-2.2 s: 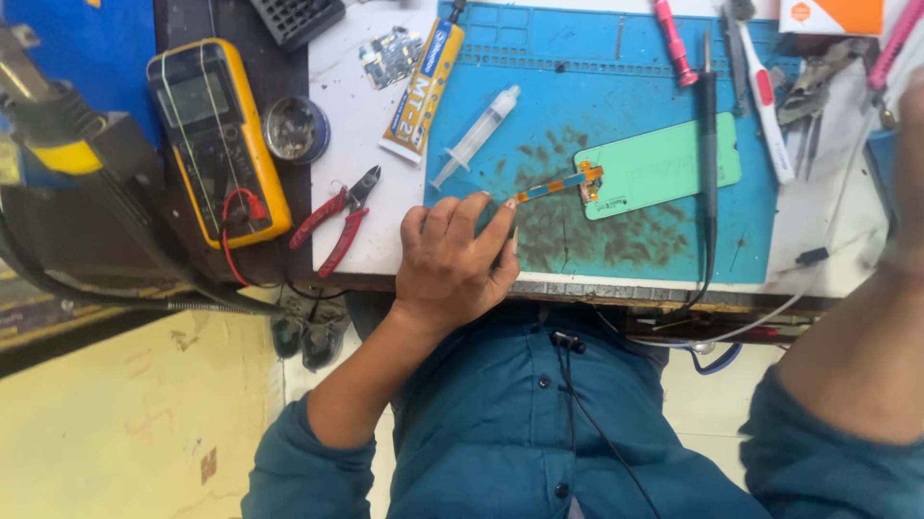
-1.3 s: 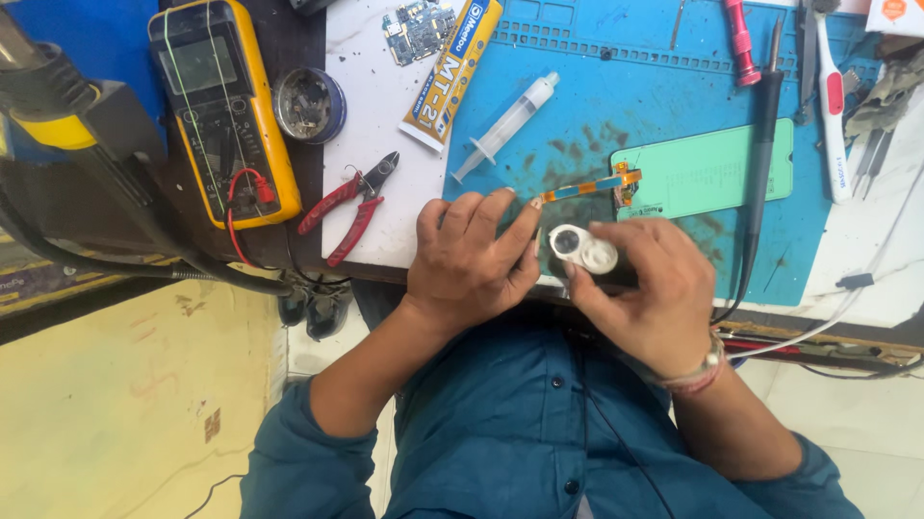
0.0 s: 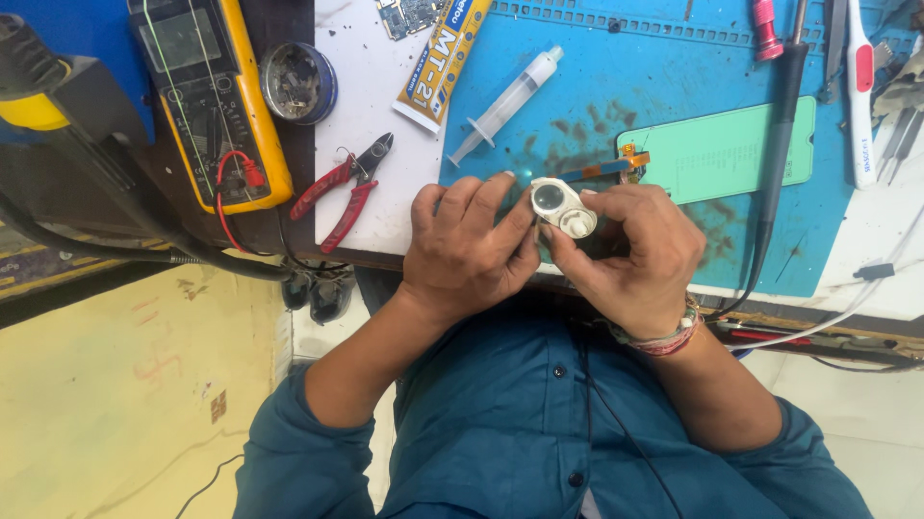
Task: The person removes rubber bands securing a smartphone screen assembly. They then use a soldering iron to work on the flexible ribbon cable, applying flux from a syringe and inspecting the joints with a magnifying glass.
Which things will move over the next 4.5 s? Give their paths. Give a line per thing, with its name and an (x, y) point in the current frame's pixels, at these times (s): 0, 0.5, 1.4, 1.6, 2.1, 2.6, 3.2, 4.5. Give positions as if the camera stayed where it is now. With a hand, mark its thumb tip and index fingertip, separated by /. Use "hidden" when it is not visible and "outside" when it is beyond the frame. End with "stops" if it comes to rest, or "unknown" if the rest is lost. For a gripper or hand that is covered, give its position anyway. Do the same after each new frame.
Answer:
white folding magnifying loupe: (562, 208) (563, 210) (562, 215) (563, 216) (561, 214) (561, 210) (560, 211) (595, 20)
right hand: (553, 226)/(590, 197) (552, 226)/(589, 200) (549, 232)/(592, 209) (548, 234)/(590, 209) (550, 231)/(590, 206) (549, 229)/(589, 203) (549, 229)/(588, 202) (638, 166)/(674, 137)

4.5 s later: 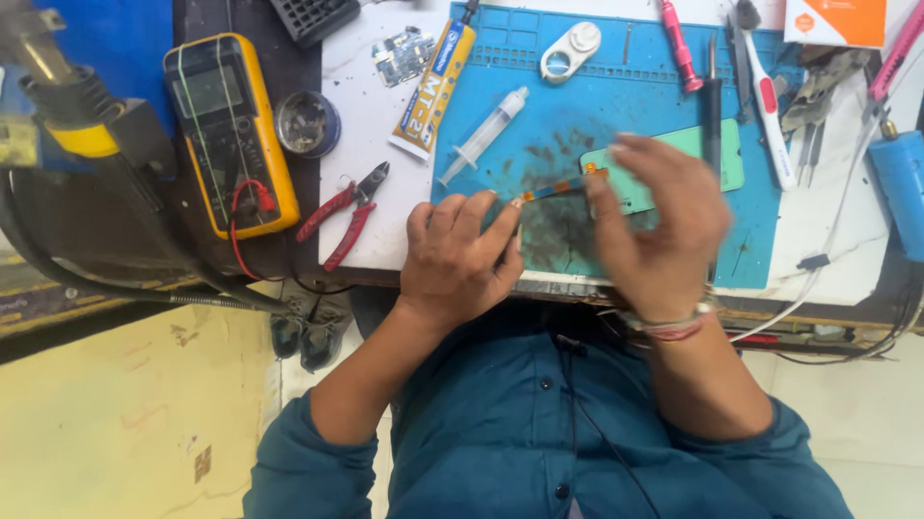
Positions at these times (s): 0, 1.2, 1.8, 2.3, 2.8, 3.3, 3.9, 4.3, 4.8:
dark gray soldering iron: (713, 141) (698, 228) (609, 280) stops
right hand: (603, 171)/(629, 145) (699, 236)/(718, 206) (569, 252)/(584, 242) (562, 254)/(576, 243) stops

